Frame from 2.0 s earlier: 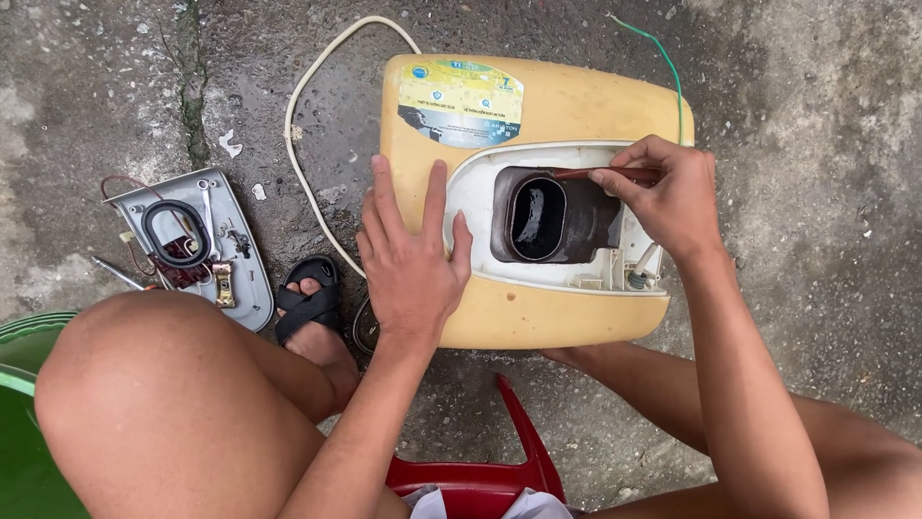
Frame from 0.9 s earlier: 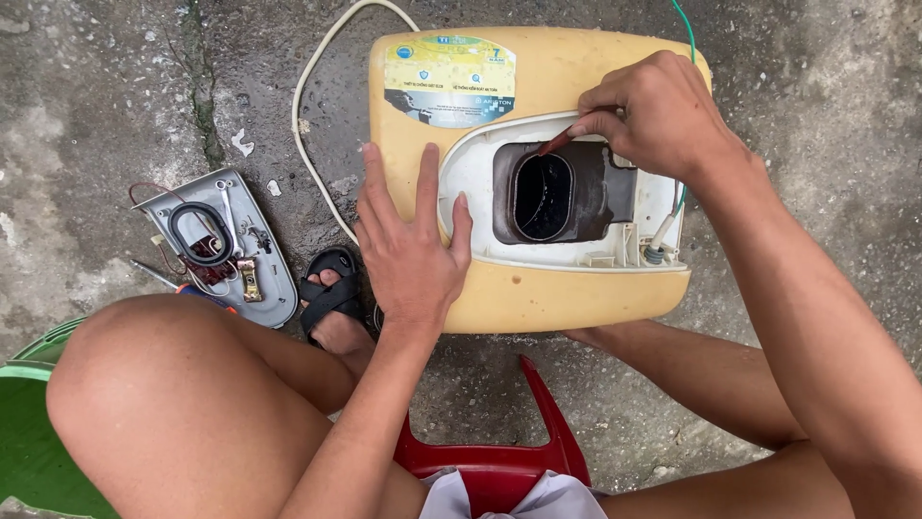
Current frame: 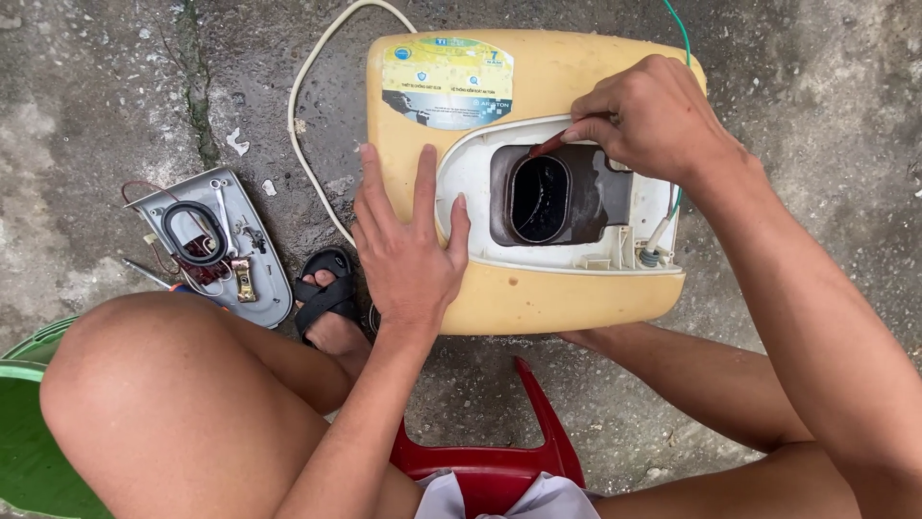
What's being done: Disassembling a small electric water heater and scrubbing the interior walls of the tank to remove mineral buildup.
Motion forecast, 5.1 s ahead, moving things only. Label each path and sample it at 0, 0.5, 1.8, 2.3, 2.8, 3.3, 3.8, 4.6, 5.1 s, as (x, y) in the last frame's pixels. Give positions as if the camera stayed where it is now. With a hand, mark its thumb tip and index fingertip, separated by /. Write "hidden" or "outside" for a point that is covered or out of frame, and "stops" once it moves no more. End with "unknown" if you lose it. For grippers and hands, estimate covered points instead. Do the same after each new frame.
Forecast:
reddish-brown stick-like scrubbing tool: (559, 140) (531, 153) (569, 150) (554, 149) (586, 162) (564, 154) (591, 158) (581, 143) (571, 145)
right hand: (565, 131)/(577, 131) (543, 147)/(563, 151) (590, 146)/(575, 143) (578, 151)/(564, 153) (603, 161)/(589, 164) (590, 159)/(570, 155) (607, 148)/(595, 151) (594, 140)/(600, 125) (602, 128)/(604, 132)

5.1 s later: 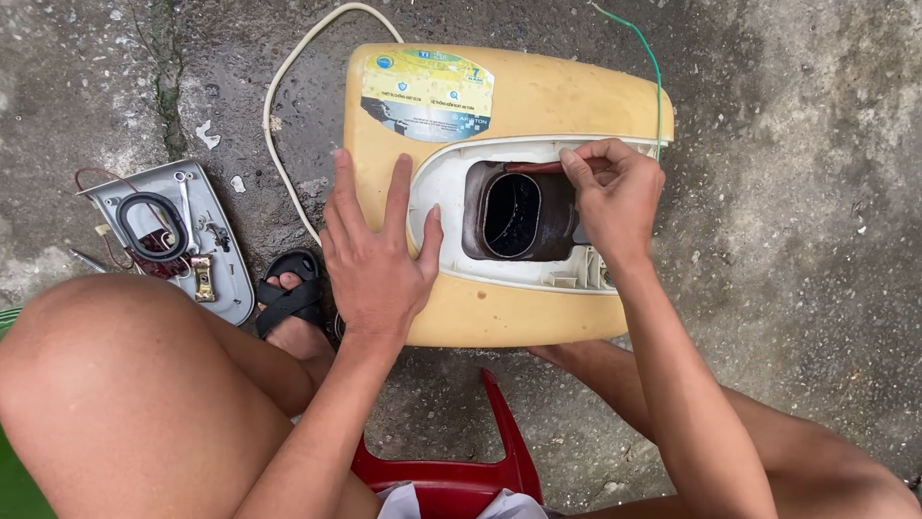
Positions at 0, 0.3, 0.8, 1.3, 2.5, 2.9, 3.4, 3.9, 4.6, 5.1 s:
reddish-brown stick-like scrubbing tool: (545, 167) (524, 168) (524, 163) (521, 161) (518, 157) (511, 156) (503, 156) (502, 160) (509, 158) (519, 157)
right hand: (574, 154)/(577, 158) (552, 151)/(556, 153) (546, 142)/(548, 143) (528, 134)/(540, 143) (518, 130)/(533, 138) (515, 134)/(527, 141) (518, 138)/(519, 134) (513, 143)/(515, 139) (517, 142)/(523, 134) (531, 147)/(538, 140)

